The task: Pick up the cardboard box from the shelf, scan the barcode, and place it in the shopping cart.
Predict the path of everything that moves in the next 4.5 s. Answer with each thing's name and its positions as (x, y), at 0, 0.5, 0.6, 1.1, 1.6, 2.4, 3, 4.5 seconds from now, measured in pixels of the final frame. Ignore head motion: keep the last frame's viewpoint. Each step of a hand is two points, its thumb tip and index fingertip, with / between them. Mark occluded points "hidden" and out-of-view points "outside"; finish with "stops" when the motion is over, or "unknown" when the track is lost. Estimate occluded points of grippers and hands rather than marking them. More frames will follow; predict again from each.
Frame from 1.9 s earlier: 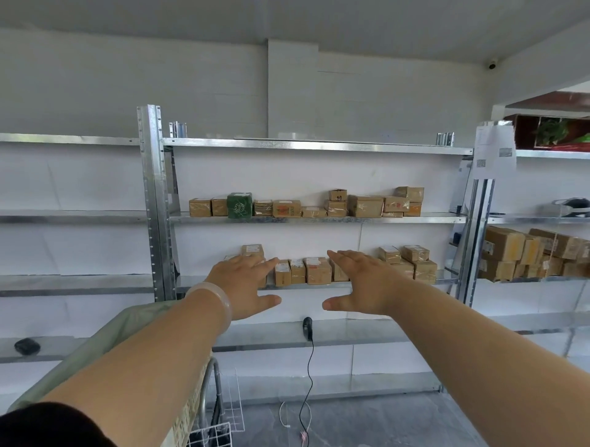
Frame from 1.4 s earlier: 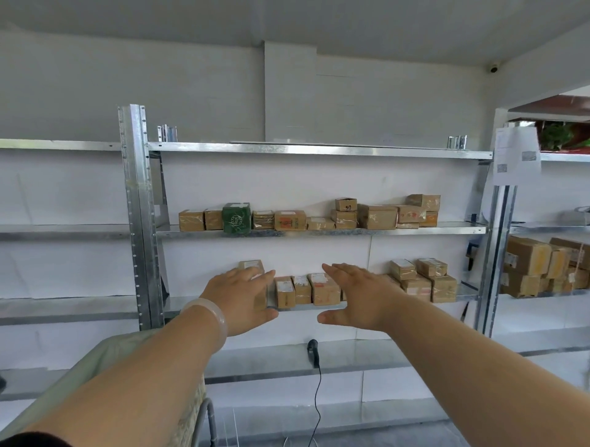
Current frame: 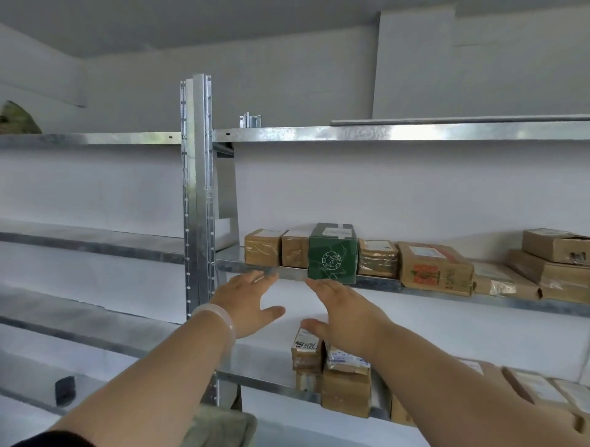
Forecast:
flat brown cardboard box marked 7786: (265, 247) (265, 247) (265, 247) (265, 241) (265, 241) (248, 240) (255, 301) outside
left hand: (284, 305)/(277, 269) (270, 262)/(263, 240) (267, 257)/(264, 236) (266, 239)/(261, 228) (265, 234)/(256, 233) (251, 254)/(243, 236) (247, 301)/(237, 291) outside
right hand: (300, 317)/(305, 271) (269, 256)/(277, 233) (267, 254)/(272, 231) (272, 237)/(275, 220) (268, 240)/(272, 223) (252, 249)/(266, 226) (268, 300)/(287, 288) outside

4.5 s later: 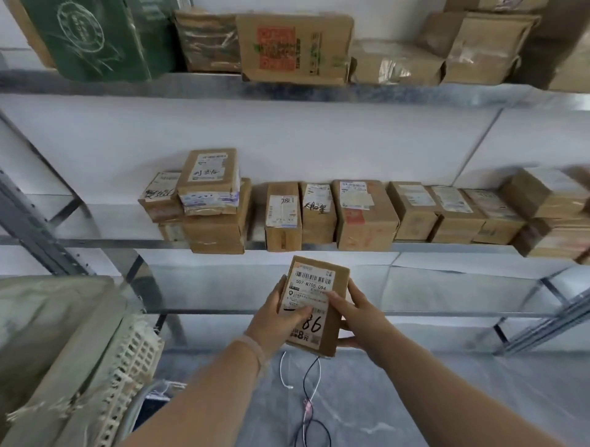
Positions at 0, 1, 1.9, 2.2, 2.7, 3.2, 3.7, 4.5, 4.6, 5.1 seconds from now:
flat brown cardboard box marked 7786: (313, 306) (300, 299) (284, 297) (275, 300) (260, 299) (227, 249) (223, 242) (214, 251) (214, 251) (203, 257)
black corded barcode scanner: hidden (318, 273) (325, 286) (314, 294) (319, 296) (283, 271) (265, 272) (257, 284) (257, 282) (244, 289)
left hand: (313, 307)/(308, 287) (295, 297)/(289, 280) (280, 297)/(271, 283) (272, 298)/(262, 282) (257, 302)/(243, 280) (223, 262)/(201, 222) (215, 256)/(190, 213) (202, 269)/(168, 229) (201, 269)/(168, 229) (190, 277)/(157, 238)
right hand: (325, 294)/(334, 280) (304, 289)/(314, 274) (324, 287)/(328, 272) (311, 300)/(315, 279) (310, 301)/(314, 275) (258, 272)/(271, 233) (237, 278)/(256, 228) (230, 283)/(249, 234) (230, 280)/(250, 231) (216, 289)/(235, 241)

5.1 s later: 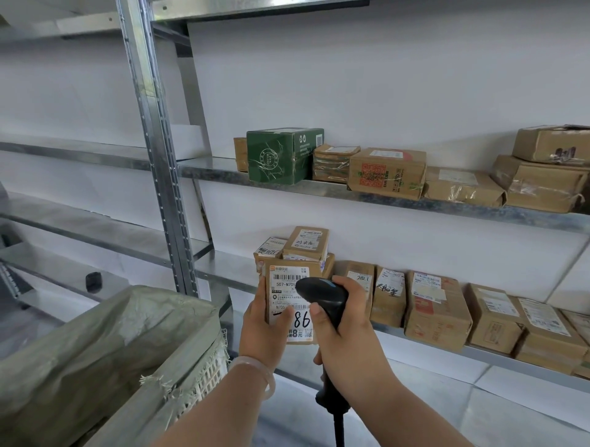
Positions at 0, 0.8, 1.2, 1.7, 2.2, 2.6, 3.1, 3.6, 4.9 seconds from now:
flat brown cardboard box marked 7786: (292, 301) (175, 323) (61, 377) (17, 434) outside outside outside hidden hidden
black corded barcode scanner: (329, 309) (202, 320) (67, 356) (8, 390) (43, 371) (101, 341) (223, 317) (317, 291) (241, 156)
left hand: (288, 307)/(276, 276) (150, 332)/(123, 307) (15, 371)/outside outside outside (72, 356)/(45, 336) (193, 317)/(171, 292) (280, 288)/(257, 257) (235, 164)/(222, 139)
right hand: (314, 305)/(330, 279) (188, 324)/(203, 294) (49, 362)/(68, 328) outside/(13, 361) (28, 378)/(45, 346) (84, 353)/(98, 320) (212, 329)/(220, 297) (303, 296)/(316, 267) (231, 162)/(243, 136)

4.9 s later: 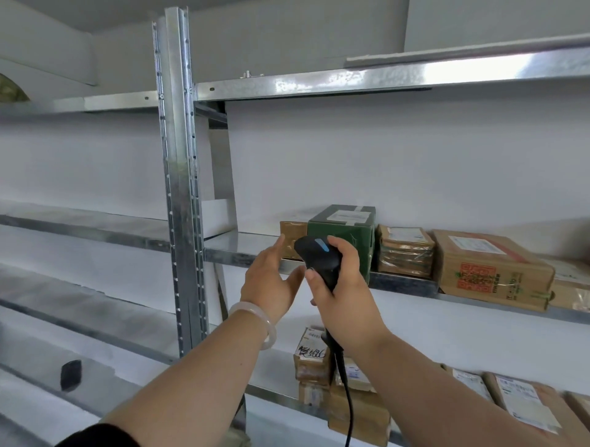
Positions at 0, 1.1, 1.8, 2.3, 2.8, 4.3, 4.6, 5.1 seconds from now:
small taped brown box marked 2859: (292, 237) (300, 233) (264, 229) (242, 303) (276, 409) outside outside outside
black corded barcode scanner: (324, 265) (322, 223) (310, 234) (286, 289) (329, 393) outside outside outside
left hand: (302, 265)/(282, 232) (308, 237)/(291, 212) (272, 250)/(256, 221) (251, 338)/(236, 299) (280, 425)/(243, 380) outside outside outside
right hand: (309, 272)/(326, 239) (312, 226)/(326, 201) (300, 239)/(315, 211) (272, 295)/(291, 265) (313, 412)/(330, 362) outside outside outside

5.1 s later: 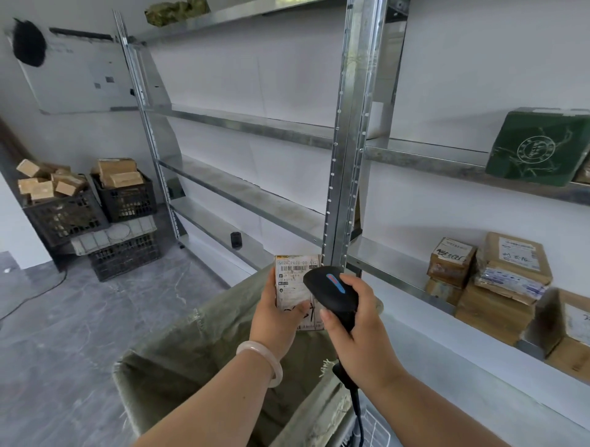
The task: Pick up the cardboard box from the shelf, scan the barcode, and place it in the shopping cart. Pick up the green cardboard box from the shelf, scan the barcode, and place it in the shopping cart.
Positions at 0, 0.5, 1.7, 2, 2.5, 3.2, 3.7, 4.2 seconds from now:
small taped brown box marked 2859: (299, 291) (292, 300) (277, 320) (243, 342) (215, 412) (245, 415) stops
black corded barcode scanner: (336, 299) (328, 302) (314, 319) (293, 330) (259, 350) (314, 314) (462, 273) outside
left hand: (304, 303)/(282, 264) (293, 310)/(267, 273) (279, 329)/(252, 290) (249, 351)/(218, 319) (217, 422)/(193, 384) (289, 324)/(271, 288) (426, 275)/(409, 228) (564, 192)/(541, 141)
right hand: (322, 313)/(337, 279) (311, 313)/(326, 282) (297, 331)/(309, 300) (280, 344)/(290, 309) (247, 361)/(255, 330) (303, 327)/(313, 297) (440, 283)/(466, 251) outside

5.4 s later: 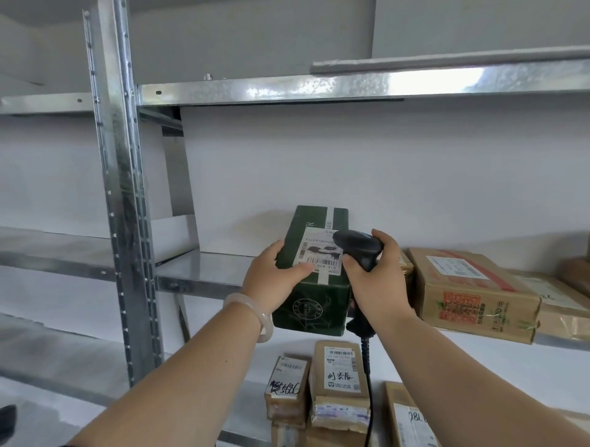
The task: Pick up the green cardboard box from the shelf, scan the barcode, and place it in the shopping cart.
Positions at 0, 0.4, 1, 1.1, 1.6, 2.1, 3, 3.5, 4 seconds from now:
green cardboard box: (313, 268) (321, 291) (335, 379) (325, 390) outside outside outside hidden hidden
black corded barcode scanner: (361, 254) (380, 309) (413, 404) (407, 419) outside outside outside outside outside
left hand: (311, 262)/(301, 244) (329, 333)/(311, 282) outside/(296, 368) outside/(284, 389) outside outside outside unknown
right hand: (350, 255)/(374, 228) (361, 330)/(391, 281) (395, 435)/(425, 371) outside/(415, 384) outside outside outside outside outside

